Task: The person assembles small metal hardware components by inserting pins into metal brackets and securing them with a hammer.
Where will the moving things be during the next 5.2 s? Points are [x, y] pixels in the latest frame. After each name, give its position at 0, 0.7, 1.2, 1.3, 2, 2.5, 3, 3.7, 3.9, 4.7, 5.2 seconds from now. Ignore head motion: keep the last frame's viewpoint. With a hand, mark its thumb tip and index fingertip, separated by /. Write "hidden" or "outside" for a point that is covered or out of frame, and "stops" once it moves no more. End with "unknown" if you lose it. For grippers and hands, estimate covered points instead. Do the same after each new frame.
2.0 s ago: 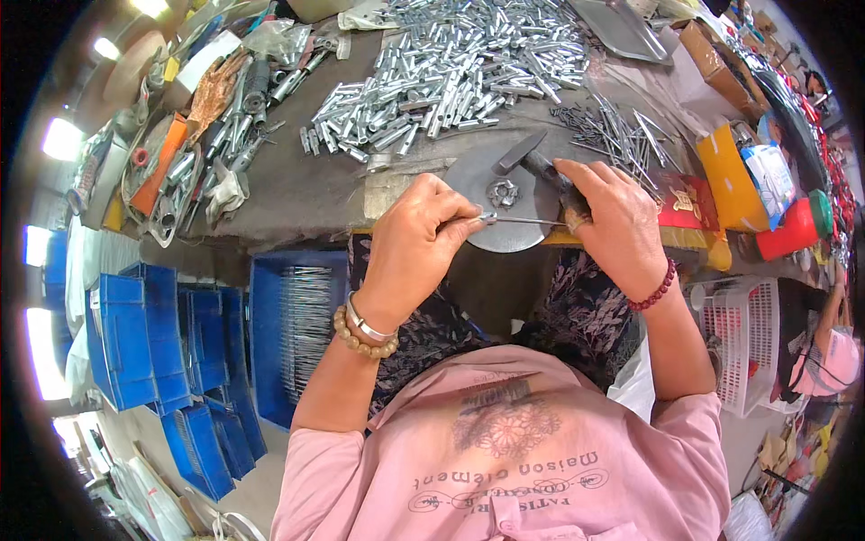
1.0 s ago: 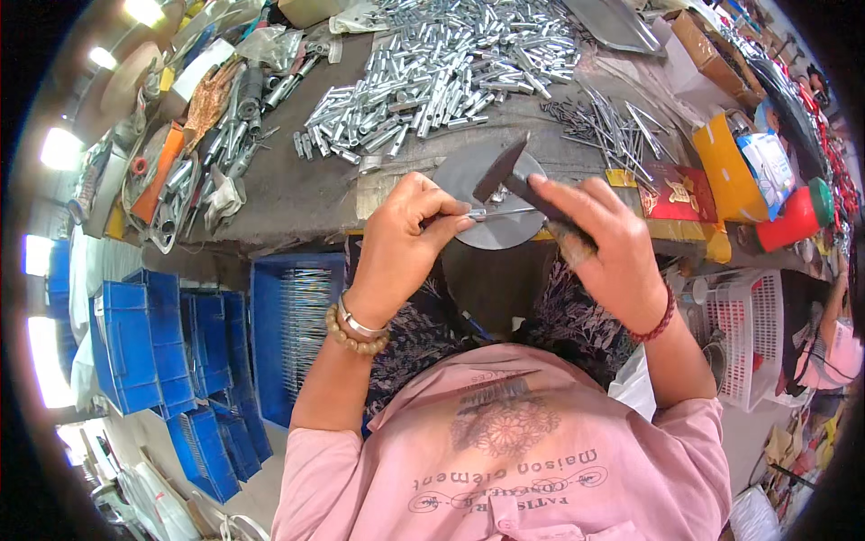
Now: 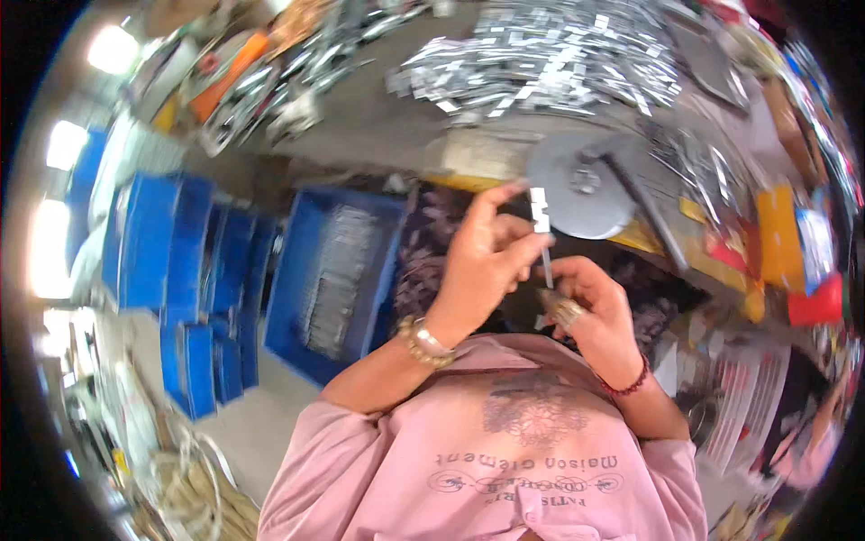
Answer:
silver socket joined to thin rod: [543, 230] [317, 330] hidden hidden hidden hidden hidden hidden hidden hidden hidden
silver cylindrical socket: hidden hidden hidden hidden hidden [497, 122] [549, 189] [551, 199] stops
thin steel rod: hidden hidden hidden hidden hidden hidden hidden [580, 210] [579, 211] [578, 210] [598, 216]
left hand: [542, 235]/[522, 188] [305, 317]/[296, 313] [321, 333]/[314, 339] [313, 338]/[305, 345] [446, 118]/[456, 101] [482, 134]/[489, 122] [542, 202]/[549, 188] [542, 205]/[547, 190] [541, 205]/[548, 187] [542, 202]/[549, 191] [544, 208]/[551, 197]
right hand: [549, 307]/[543, 279] [545, 282]/[538, 252] [549, 289]/[538, 264] [541, 291]/[528, 268] [549, 310]/[542, 280] [682, 267]/[689, 237] [688, 215]/[692, 206] [608, 231]/[600, 219] [606, 230]/[601, 217] [602, 221]/[596, 206] [673, 189]/[670, 171]

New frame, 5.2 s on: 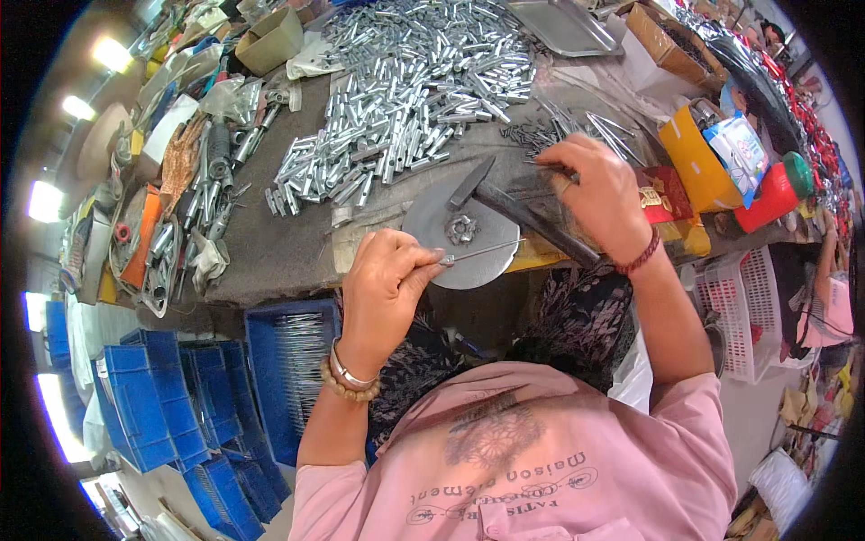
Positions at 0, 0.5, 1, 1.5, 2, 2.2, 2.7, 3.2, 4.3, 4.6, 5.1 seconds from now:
dark-handled hammer: [519, 214] [519, 214] [519, 214] [519, 214] [519, 214] [519, 214] [509, 201] [484, 238] [498, 230] [505, 219] [510, 202]
silver cylindrical socket: [442, 260] [435, 265] [438, 258] [422, 255] [432, 254] [435, 254] [445, 253] stops
left hand: [434, 268]/[434, 256] [431, 274]/[426, 267] [432, 269]/[424, 264] [421, 266]/[413, 264] [419, 266]/[407, 255] [414, 271]/[403, 264] [434, 263]/[430, 254] stops
right hand: [553, 182]/[542, 167] [525, 170]/[525, 158] [486, 229]/[466, 206] [449, 264]/[429, 230] [425, 272]/[417, 253] [431, 280]/[411, 253] [532, 227]/[514, 186] [537, 269]/[496, 237] [535, 254]/[498, 213] [536, 241]/[504, 202] [515, 262]/[505, 256]

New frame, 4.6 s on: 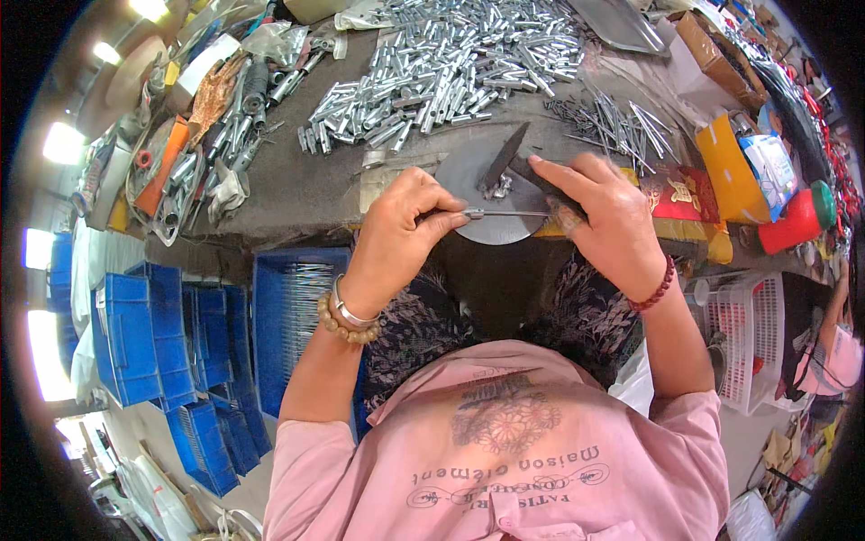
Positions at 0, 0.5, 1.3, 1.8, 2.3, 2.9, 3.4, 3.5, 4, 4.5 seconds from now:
dark-handled hammer: [539, 180] [547, 163] [547, 163] [547, 163] [547, 163] [547, 163] [547, 163] [547, 163] [547, 163] [533, 196]
thin steel rod: [515, 212] [508, 220] [496, 217] [493, 217] [519, 215] [521, 212] [495, 217] [494, 216] [514, 213] [518, 215]
right hand: [566, 210]/[540, 164] [542, 229]/[533, 220] [532, 233]/[525, 219] [531, 232]/[513, 217] [564, 114]/[555, 103] [560, 162]/[542, 152] [509, 209]/[494, 200] [504, 211]/[495, 204] [538, 197]/[516, 153] [578, 226]/[541, 176]

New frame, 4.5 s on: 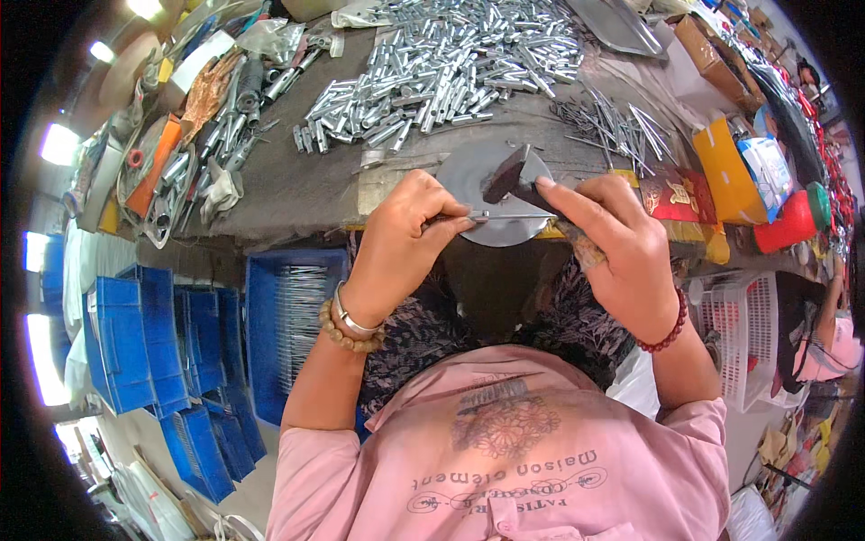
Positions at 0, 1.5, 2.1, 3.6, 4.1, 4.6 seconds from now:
dark-handled hammer: [539, 197] [565, 165] stops
silver cylindrical socket: [477, 218] [477, 214] [344, 278] hidden hidden hidden
thin steel rod: [520, 216] [497, 258] [381, 315] hidden hidden hidden
silver cylindrical socket: hidden hidden hidden hidden [395, 128] [375, 124]
left hand: [463, 227]/[459, 216] [461, 235]/[441, 193] [354, 293]/[328, 279] [259, 260]/[251, 257] [401, 140]/[396, 116] [392, 135]/[370, 102]
right hand: [582, 228]/[547, 177] [513, 304]/[501, 276] [489, 306]/[462, 273] [482, 323]/[465, 302] [578, 254]/[569, 221] [605, 146]/[588, 116]

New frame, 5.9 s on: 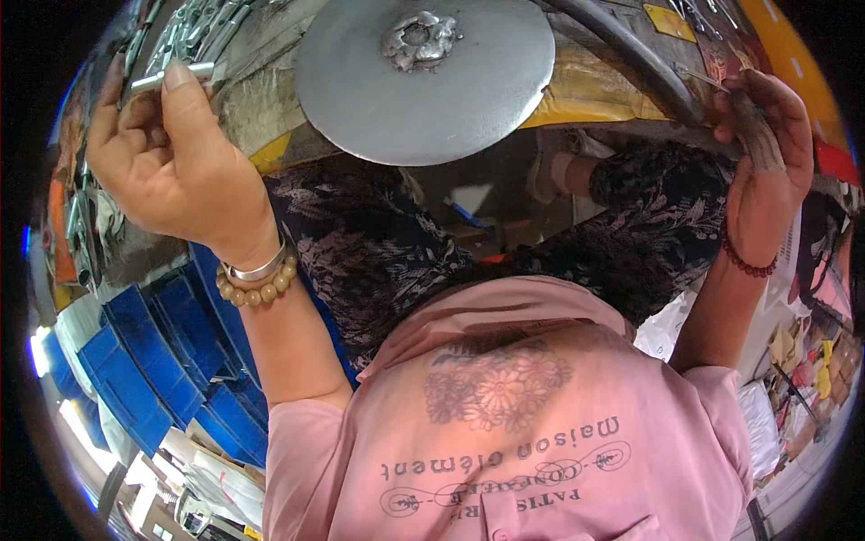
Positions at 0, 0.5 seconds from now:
thin steel rod: [710, 81] [695, 44]
left hand: [177, 69]/[134, 71] [189, 67]/[147, 61]
right hand: [753, 118]/[751, 74] [743, 77]/[738, 22]

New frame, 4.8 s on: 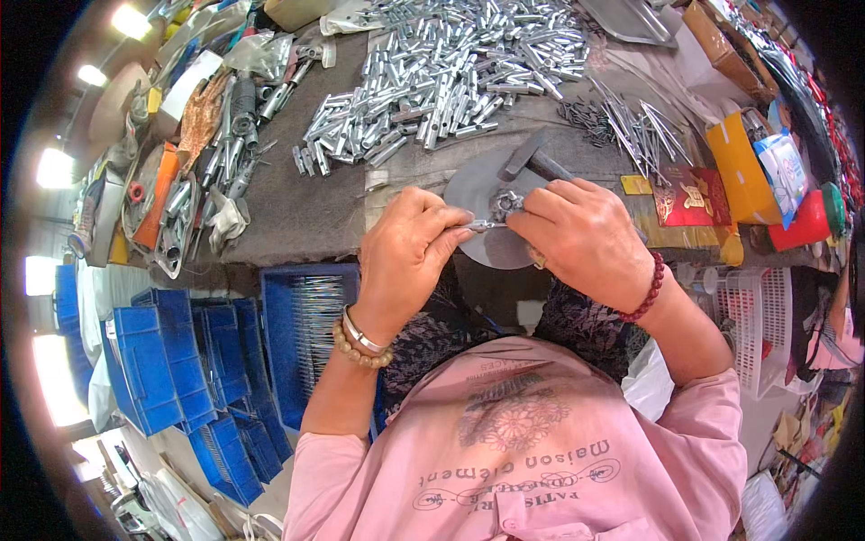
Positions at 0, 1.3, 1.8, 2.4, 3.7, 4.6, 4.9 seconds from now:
dark-handled hammer: [553, 169] [553, 169] [553, 169] [553, 169] [530, 193] [539, 204] [543, 209]
thin steel rod: [500, 225] [529, 233] [532, 230] hidden [517, 234] [509, 259] [508, 268]
left hand: [460, 234]/[461, 218] [464, 243]/[467, 227] [471, 242]/[470, 226] [473, 242]/[469, 229] [464, 245]/[466, 228] [463, 248]/[472, 229] [459, 259]/[432, 210]
right hand: [533, 239]/[535, 238] [651, 180]/[641, 164] [591, 203]/[585, 180] [518, 240]/[503, 219] [578, 235]/[545, 207] [546, 290]/[544, 280] [537, 303]/[536, 293]

